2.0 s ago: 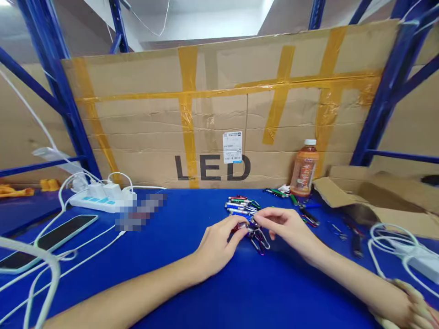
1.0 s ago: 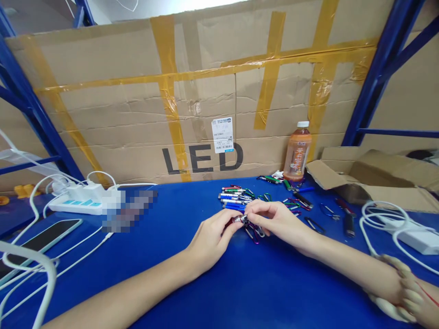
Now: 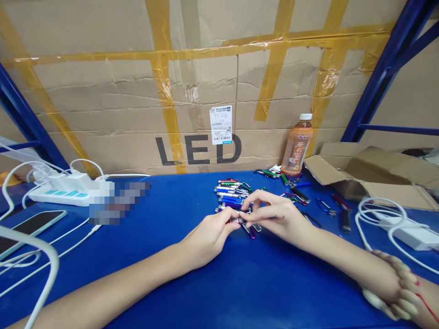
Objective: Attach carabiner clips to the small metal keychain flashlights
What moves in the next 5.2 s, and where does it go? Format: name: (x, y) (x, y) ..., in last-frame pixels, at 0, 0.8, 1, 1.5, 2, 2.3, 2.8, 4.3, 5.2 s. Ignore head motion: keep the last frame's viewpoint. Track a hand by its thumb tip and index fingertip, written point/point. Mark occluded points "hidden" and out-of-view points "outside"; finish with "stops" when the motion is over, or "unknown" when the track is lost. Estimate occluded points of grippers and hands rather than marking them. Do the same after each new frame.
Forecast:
small metal keychain flashlight: (235, 220) (235, 225) (235, 219) (235, 216) (231, 210) (225, 206) (224, 207) (222, 209) (223, 212)
red carabiner clip: hidden hidden hidden hidden hidden hidden hidden (271, 203) (236, 212)
left hand: (238, 222)/(246, 224) (236, 226)/(237, 230) (236, 222)/(236, 227) (236, 218)/(247, 213) (234, 211)/(241, 208) (230, 209)/(233, 205) (232, 212)/(226, 214) (229, 216)/(223, 218) (231, 213)/(226, 221)
right hand: (248, 220)/(240, 223) (240, 225)/(247, 230) (239, 221)/(246, 226) (238, 216)/(243, 220) (262, 179)/(258, 175) (288, 181)/(286, 181) (305, 197)/(301, 201) (277, 206)/(277, 207) (237, 217)/(231, 213)

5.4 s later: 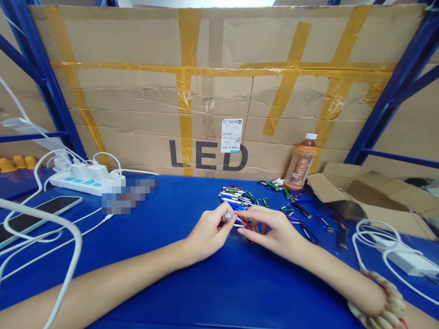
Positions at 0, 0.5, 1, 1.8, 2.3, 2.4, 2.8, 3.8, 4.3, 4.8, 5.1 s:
red carabiner clip: (241, 222) (237, 220) (240, 210) hidden hidden hidden hidden hidden hidden hidden hidden
small metal flashlight end cap: hidden hidden hidden hidden hidden hidden hidden outside outside (269, 312) (293, 259)
right hand: (241, 229)/(232, 217) (241, 228)/(233, 220) (247, 216)/(238, 210) (242, 213)/(234, 205) (243, 214)/(234, 207) (243, 214)/(235, 208) (256, 199)/(250, 200) outside outside unknown

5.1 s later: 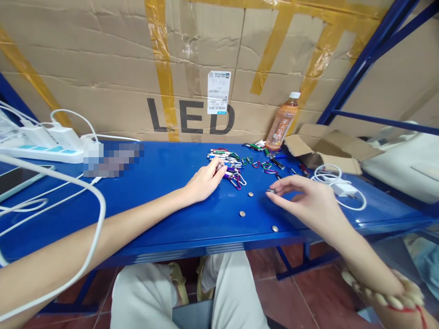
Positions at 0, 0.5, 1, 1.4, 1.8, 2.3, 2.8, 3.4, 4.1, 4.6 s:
small metal keychain flashlight: (220, 166) (220, 166) (216, 165) (216, 162) (220, 165) (224, 161) (227, 157) (228, 161) stops
silver button battery: (275, 228) (275, 228) hidden hidden hidden hidden hidden (245, 189) stops
silver button battery: (242, 214) (242, 214) (242, 214) (230, 204) hidden hidden hidden (231, 156) hidden hidden
small metal flashlight end cap: (270, 192) (262, 186) stops
left hand: (226, 167)/(223, 174) (227, 166)/(223, 173) (223, 163)/(220, 170) (221, 162)/(219, 170) (224, 165)/(223, 170) (232, 167)/(231, 172) (229, 159)/(231, 164) (232, 161)/(234, 165) stops
right hand: (271, 193)/(275, 190) (272, 231)/(266, 222) (241, 202)/(234, 194) (228, 215)/(227, 209) (225, 202)/(222, 197) (229, 202)/(226, 196) (222, 193)/(220, 191) (233, 157)/(230, 158) (246, 182)/(242, 180) (240, 166)/(243, 162)

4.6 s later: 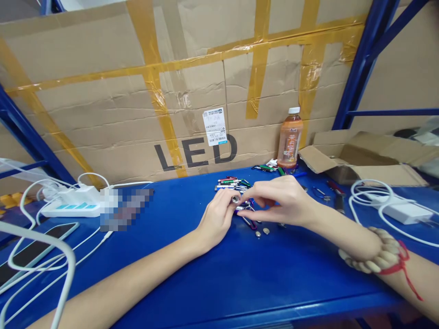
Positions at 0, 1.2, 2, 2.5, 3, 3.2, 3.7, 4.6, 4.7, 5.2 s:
silver button battery: (258, 234) (257, 235) (254, 226) (251, 221) (247, 211) (245, 181) (236, 199) hidden hidden hidden
silver button battery: (266, 231) (266, 231) (266, 231) (266, 231) (266, 231) (266, 231) (266, 231) (261, 231) (260, 226) (252, 205)
left hand: (234, 200)/(242, 202) (237, 198)/(240, 203) (237, 200)/(240, 206) (238, 198)/(239, 204) (238, 200)/(239, 206) (239, 199)/(239, 205) (240, 201)/(242, 204) (242, 204)/(243, 209) stops
right hand: (243, 209)/(247, 202) (258, 240)/(253, 236) (257, 231)/(245, 235) (252, 217)/(252, 214) (251, 210)/(250, 212) (246, 184)/(242, 183) (240, 203)/(237, 203) (263, 236)/(252, 231) (259, 239)/(251, 232) (242, 254)/(241, 240)

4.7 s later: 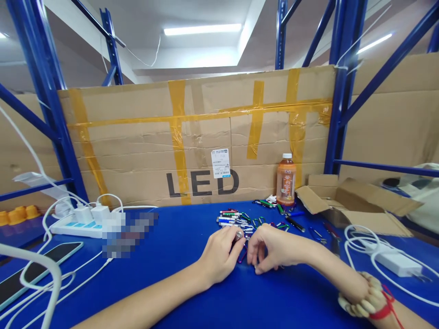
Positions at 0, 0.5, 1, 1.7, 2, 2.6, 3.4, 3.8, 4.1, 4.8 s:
silver button battery: (258, 262) (251, 239) (245, 218) hidden hidden hidden hidden hidden hidden hidden
small metal flashlight end cap: (279, 263) (279, 263) (279, 263) (279, 263) (279, 263) (270, 257) (260, 247) (249, 225) (246, 227) (246, 225)
left hand: (242, 237)/(243, 244) (242, 238)/(242, 243) (240, 233)/(242, 236) (243, 236)/(243, 241) (243, 236)/(242, 241) (244, 237)/(243, 242) (244, 238)/(243, 242) (243, 238)/(243, 242) (241, 237)/(240, 243) (240, 237)/(247, 234)
right hand: (257, 276)/(250, 268) (241, 289)/(240, 276) (244, 218)/(242, 221) (247, 218)/(249, 221) (282, 271)/(273, 259) (271, 267)/(271, 258) (262, 252)/(261, 248) (252, 227)/(247, 226) (247, 229)/(242, 225) (244, 224)/(242, 224)

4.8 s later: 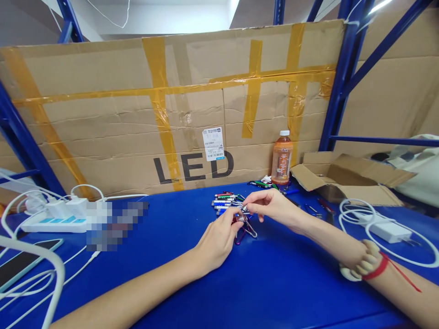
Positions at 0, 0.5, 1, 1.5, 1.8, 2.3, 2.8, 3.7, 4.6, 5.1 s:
small metal keychain flashlight: (238, 217) (239, 217) (233, 211) (238, 216) (239, 219) (236, 219) (236, 218) (238, 215) (234, 217) (230, 212)
small metal flashlight end cap: (244, 208) (244, 214) (237, 210) (241, 214) (243, 218) (240, 218) (240, 217) hidden hidden hidden
purple carabiner clip: hidden hidden hidden hidden hidden hidden hidden hidden (267, 209) (259, 214)
left hand: (238, 221)/(245, 217) (238, 220)/(247, 214) (231, 214)/(240, 205) (235, 217)/(245, 210) (237, 221)/(246, 218) (235, 220)/(242, 222) (235, 219)/(242, 218) (238, 218)/(244, 210) (240, 221)/(240, 216) (233, 214)/(232, 222)
right hand: (242, 208)/(239, 207) (243, 216)/(247, 216) (237, 211)/(237, 207) (243, 216)/(241, 212) (243, 221)/(251, 223) (239, 217)/(250, 223) (237, 218)/(250, 221) (244, 198)/(246, 208) (268, 209)/(268, 210) (260, 213)/(262, 216)

